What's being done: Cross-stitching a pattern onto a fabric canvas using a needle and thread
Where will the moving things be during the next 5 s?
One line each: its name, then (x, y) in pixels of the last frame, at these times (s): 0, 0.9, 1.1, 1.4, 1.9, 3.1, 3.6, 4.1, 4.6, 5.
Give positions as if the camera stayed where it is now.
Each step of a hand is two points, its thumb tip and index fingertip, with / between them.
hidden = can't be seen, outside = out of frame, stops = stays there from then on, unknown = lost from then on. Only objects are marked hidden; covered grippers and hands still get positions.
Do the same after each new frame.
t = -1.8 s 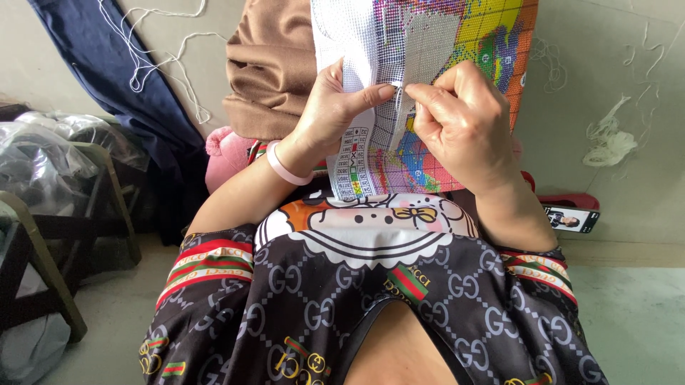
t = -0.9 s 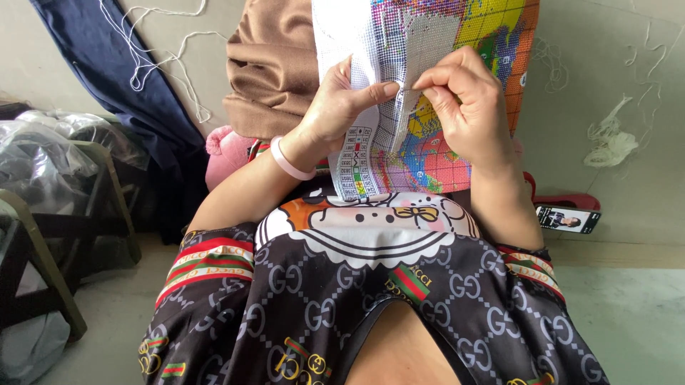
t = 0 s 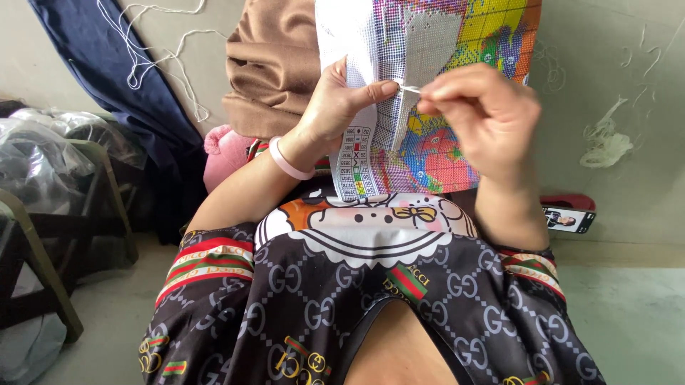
colorful printed cross-stitch canvas: (424, 71) (432, 104) stops
needle with white thread: (415, 91) hidden hidden hidden hidden hidden outside stops
small dark thread snips: hidden hidden (546, 94) (546, 94) (520, 118) hidden (504, 70) (501, 42) (508, 48) (493, 38)
left hand: (395, 88)/(391, 71) (443, 51)/(427, 21) (410, 24)/(408, 23) outside/(326, 19) outside outside outside outside outside outside
right hand: (439, 97)/(436, 97) outside/(475, 10) outside/(457, 20) outside (511, 114)/(510, 124) (556, 29)/outside (463, 12)/outside (468, 8)/outside (464, 25)/outside (467, 23)/outside

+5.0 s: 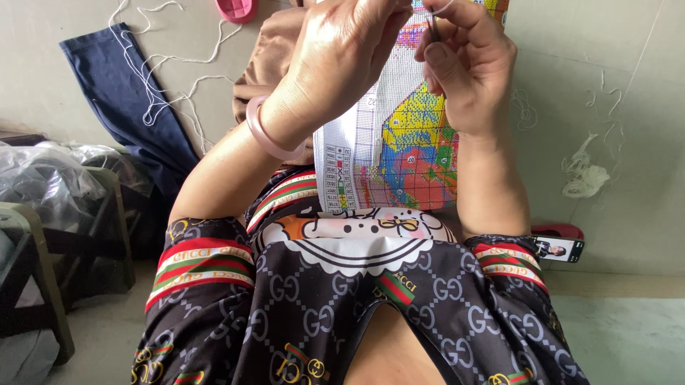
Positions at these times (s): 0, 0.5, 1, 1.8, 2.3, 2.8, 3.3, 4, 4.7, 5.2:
colorful printed cross-stitch canvas: (402, 107) (402, 107) (402, 107) (402, 107) (402, 107) (402, 107) (407, 90) (406, 94) (403, 90) (405, 88)
needle with white thread: (422, 11) hidden hidden hidden hidden (401, 79) (390, 100) (415, 104) (389, 103) (392, 103)
small dark thread snips: (433, 32) (433, 29) hidden hidden hidden hidden (483, 149) hidden hidden hidden
left hand: (403, 10)/(396, 13) (405, 18)/(405, 29) (407, 10)/(400, 15) (381, 3)/(382, 15) (389, 26)/(392, 29) (367, 60)/(353, 53) (358, 94)/(355, 89) (372, 105)/(374, 94) (375, 110)/(373, 95) (377, 110)/(373, 97)
right hand: (434, 46)/(428, 8) (431, 43)/(425, 15) (578, 49)/(593, 22) (576, 79)/(573, 87) (387, 68)/(391, 61) (427, 68)/(435, 73) (405, 111)/(400, 114) (439, 106)/(432, 107) (408, 108)/(395, 102) (412, 111)/(397, 107)

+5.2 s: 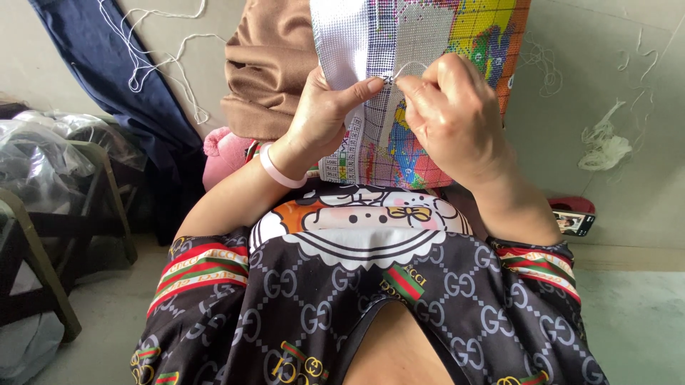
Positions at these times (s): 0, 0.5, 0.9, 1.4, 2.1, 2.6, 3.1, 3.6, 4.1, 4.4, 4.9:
needle with white thread: (398, 74) (396, 79) (398, 83) (398, 84) (404, 95) (410, 106) (396, 121) (392, 87) (393, 88) stops
right hand: (421, 83)/(404, 79) (417, 78)/(405, 77) (415, 81)/(407, 80) (414, 82)/(407, 80) (385, 77)/(383, 84) (436, 117)/(431, 118) (420, 125)/(410, 130) (415, 91)/(401, 83) (420, 92)/(401, 85) (420, 93)/(403, 88) (412, 84)/(411, 86)

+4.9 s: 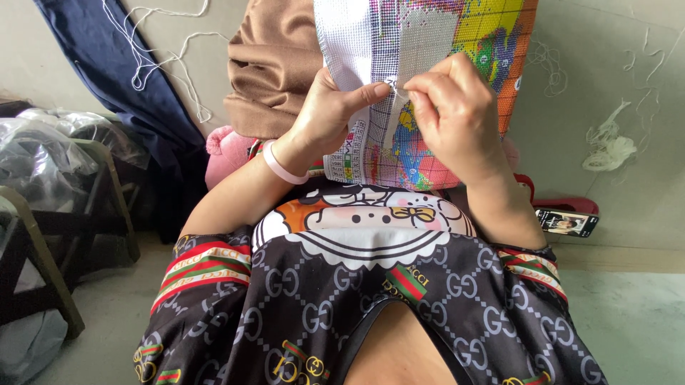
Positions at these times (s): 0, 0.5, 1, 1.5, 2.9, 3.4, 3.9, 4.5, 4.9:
right hand: (415, 85)/(413, 86) (419, 84)/(413, 86) (411, 92)/(410, 75) (398, 94)/(394, 99) (421, 92)/(403, 85) (412, 85)/(412, 88) (419, 85)/(411, 87) (400, 89)/(404, 84) (397, 98)/(414, 96)

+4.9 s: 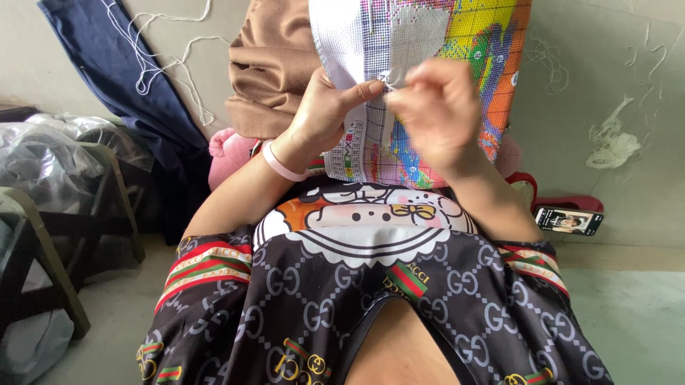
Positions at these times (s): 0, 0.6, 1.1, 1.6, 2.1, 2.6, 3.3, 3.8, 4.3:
needle with white thread: (390, 90) (397, 122) (391, 94) (390, 93) (395, 92) (400, 93) (409, 89) (416, 86) (392, 87)
right hand: (392, 97)/(409, 95) (419, 124)/(415, 123) (406, 92)/(398, 85) (409, 95)/(397, 88) (409, 86)/(405, 86) (413, 86)/(408, 86) (376, 93)/(379, 96) (438, 97)/(433, 98) (412, 88)/(401, 84)

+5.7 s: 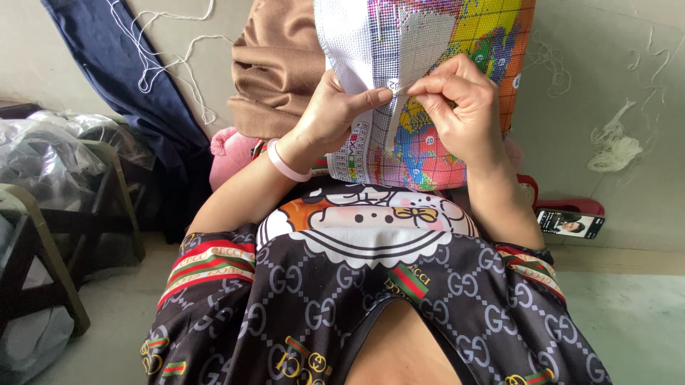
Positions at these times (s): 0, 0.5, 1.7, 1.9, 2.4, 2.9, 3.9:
colorful printed cross-stitch canvas: (417, 66) (420, 61) (406, 75) (405, 79) (400, 88) (404, 66) (413, 88)
needle with white thread: (400, 93) hidden (410, 63) (405, 69) (392, 72) (394, 73) (401, 84)
left hand: (392, 95)/(390, 75) (389, 90)/(387, 76) (371, 66)/(368, 54) (374, 76)/(374, 66) (377, 81)/(375, 68) (379, 83)/(377, 67) (388, 83)/(389, 68)
right hand: (415, 88)/(410, 89) (382, 90)/(382, 91) (433, 65)/(430, 64) (426, 77)/(420, 77) (410, 78)/(398, 69) (419, 85)/(400, 74) (415, 76)/(408, 78)

